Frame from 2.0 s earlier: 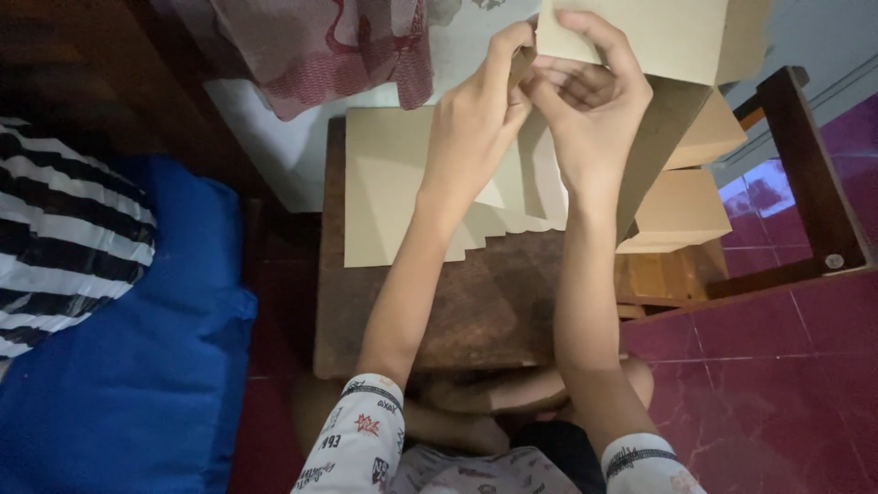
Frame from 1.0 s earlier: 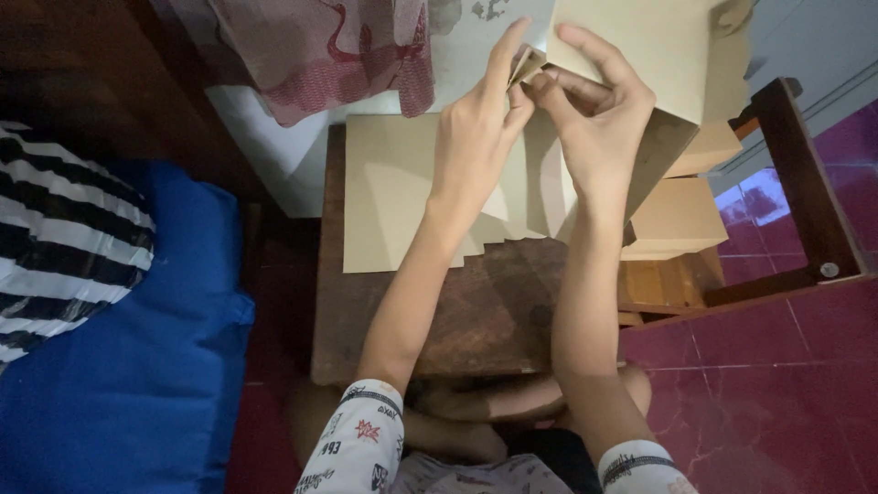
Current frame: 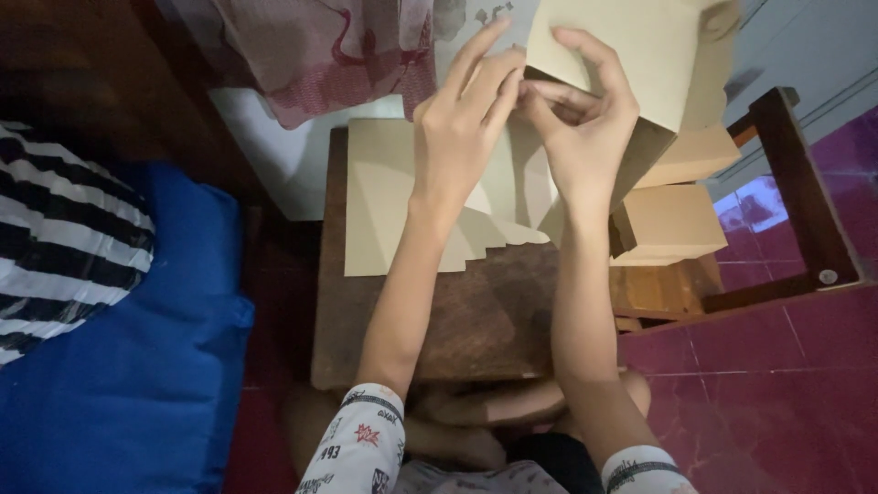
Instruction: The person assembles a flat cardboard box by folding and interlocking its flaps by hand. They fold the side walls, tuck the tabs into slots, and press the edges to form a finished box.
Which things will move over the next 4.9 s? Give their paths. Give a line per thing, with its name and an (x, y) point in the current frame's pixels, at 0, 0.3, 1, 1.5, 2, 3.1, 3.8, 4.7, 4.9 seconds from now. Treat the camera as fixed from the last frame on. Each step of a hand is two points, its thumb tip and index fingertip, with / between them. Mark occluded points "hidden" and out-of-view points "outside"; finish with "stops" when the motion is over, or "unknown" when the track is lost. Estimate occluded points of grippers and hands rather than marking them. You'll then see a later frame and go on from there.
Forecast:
cardboard box being folded: (620, 103) (615, 101) (598, 101) (642, 94) (588, 74) (501, 132) (472, 186) stops
left hand: (511, 64)/(516, 68) (501, 73)/(507, 72) (524, 86)/(509, 88) (541, 104)/(548, 82) (512, 85)/(505, 51) (425, 62)/(430, 46) (432, 154)/(431, 147) (423, 153)/(420, 137) (420, 153)/(419, 141)
right hand: (523, 84)/(556, 38) (521, 83)/(548, 35) (534, 83)/(557, 39) (550, 67)/(583, 32) (512, 76)/(539, 32) (613, 64)/(632, 41) (518, 141)/(525, 136) (525, 146)/(533, 128) (521, 149)/(528, 130)

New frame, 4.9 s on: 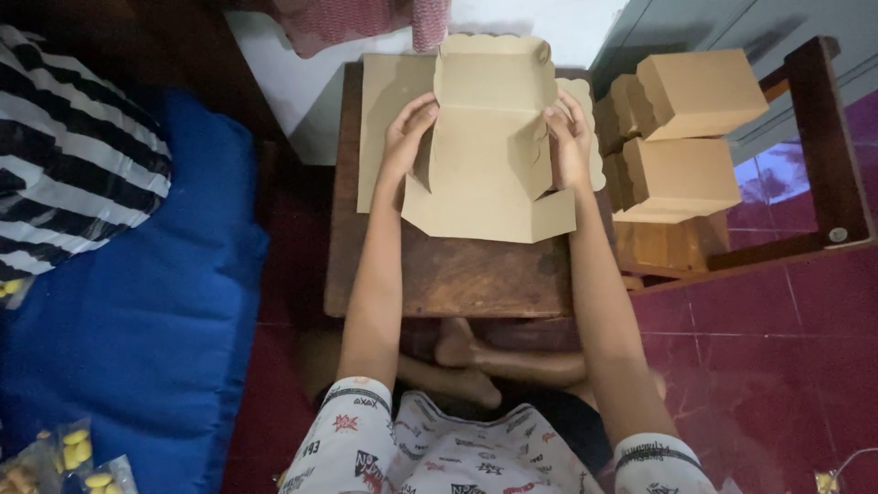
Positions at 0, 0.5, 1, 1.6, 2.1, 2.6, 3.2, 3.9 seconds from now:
cardboard box being folded: (488, 144) (487, 155) (486, 159) (488, 165) (488, 165) (481, 157) (478, 146) (471, 140)
left hand: (436, 110)/(435, 95) (426, 109)/(410, 131) (409, 125)/(407, 174) (427, 174)/(423, 192) (430, 227)/(452, 203) (418, 152)/(428, 141) (484, 222)/(479, 190) (494, 229)/(492, 224)
right hand: (546, 110)/(554, 89) (553, 113)/(548, 104) (566, 150)/(566, 169) (565, 205)/(556, 192) (563, 223)/(541, 200) (552, 223)/(523, 189) (569, 93)/(580, 66) (521, 109)/(542, 66)

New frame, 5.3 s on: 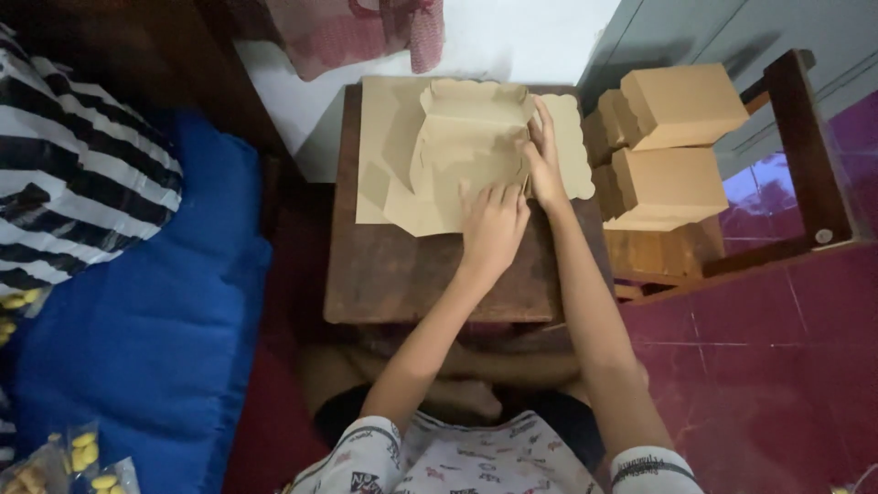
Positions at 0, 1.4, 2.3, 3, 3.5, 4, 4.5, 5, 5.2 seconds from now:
cardboard box being folded: (466, 155) (465, 155) (462, 171) (464, 171) (463, 174) (465, 161) (470, 148) stops
left hand: (524, 198)/(520, 190) (408, 200)/(374, 177) (451, 231)/(469, 203) (443, 252)/(413, 222) (466, 254)/(442, 222) (460, 222)/(431, 186) (453, 174)/(468, 152) (533, 188)/(505, 156) (518, 192)/(513, 188)
right hand: (516, 135)/(537, 89) (508, 147)/(524, 89) (503, 151)/(517, 96) (503, 147)/(518, 92) (501, 145)/(516, 90) (503, 137)/(518, 88) (513, 141)/(533, 93) (516, 134)/(536, 104) (530, 125)/(534, 103)

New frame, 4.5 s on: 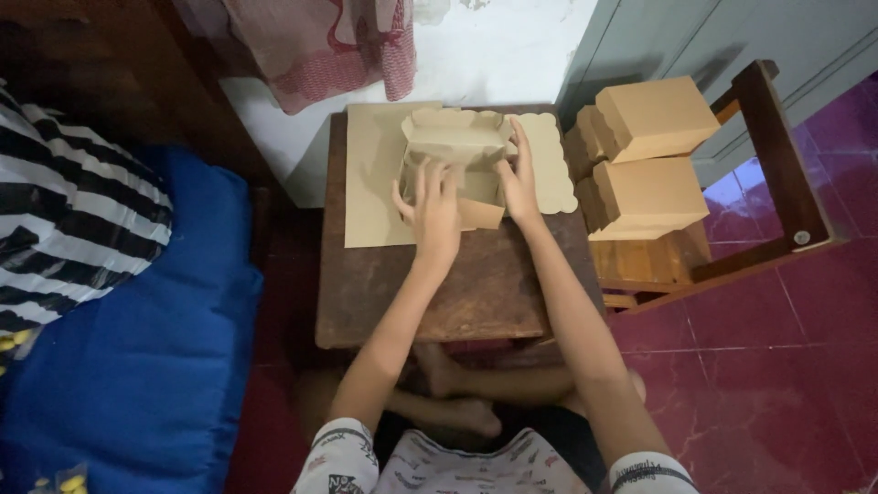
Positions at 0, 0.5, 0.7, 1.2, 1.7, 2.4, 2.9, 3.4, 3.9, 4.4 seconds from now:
cardboard box being folded: (457, 167) (456, 164) (455, 166) (475, 154) (501, 107) (444, 88) (469, 83) (510, 107) (502, 80) (483, 76)
left hand: (442, 194)/(455, 172) (520, 203)/(492, 173) (507, 207)/(502, 204) (504, 159)/(503, 149) (546, 131)/(538, 129) (540, 173)/(530, 130) (542, 123)/(545, 123) (539, 144)/(530, 73) (543, 132)/(547, 120) (532, 131)/(529, 79)
right hand: (498, 159)/(514, 113) (501, 152)/(519, 123) (514, 144)/(516, 122) (497, 115)/(483, 98) (539, 133)/(545, 108) (531, 146)/(540, 115) (600, 94)/(577, 82) (590, 90)/(574, 81) (573, 96)/(572, 74) (555, 103)/(553, 87)

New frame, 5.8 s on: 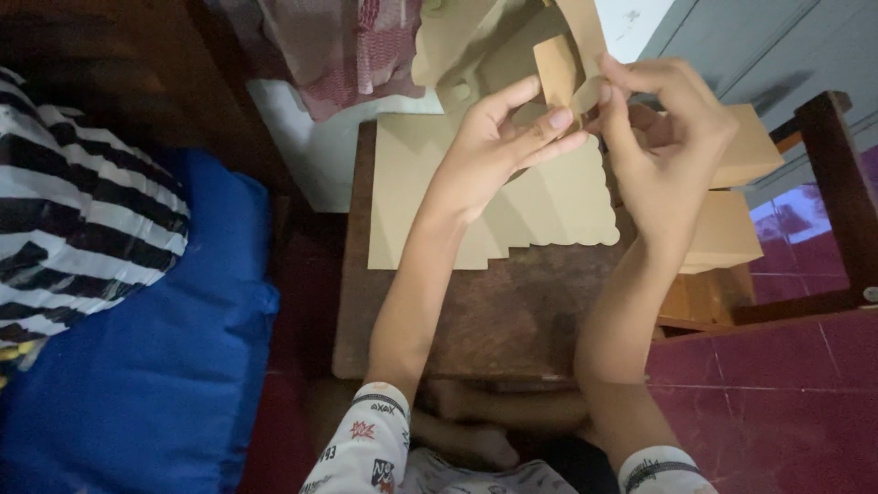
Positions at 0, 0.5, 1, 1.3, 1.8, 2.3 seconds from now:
cardboard box being folded: (510, 66) (521, 53) (516, 78) (506, 113) (497, 131) (479, 119)
left hand: (573, 111)/(589, 76) (579, 105)/(592, 65) (556, 99)/(565, 68) (575, 107)/(584, 62) (576, 113)/(564, 71) (573, 101)/(559, 57)
right hand: (605, 77)/(599, 65) (595, 84)/(594, 85) (618, 74)/(612, 59) (596, 96)/(606, 73) (595, 121)/(606, 78) (591, 86)/(591, 84)

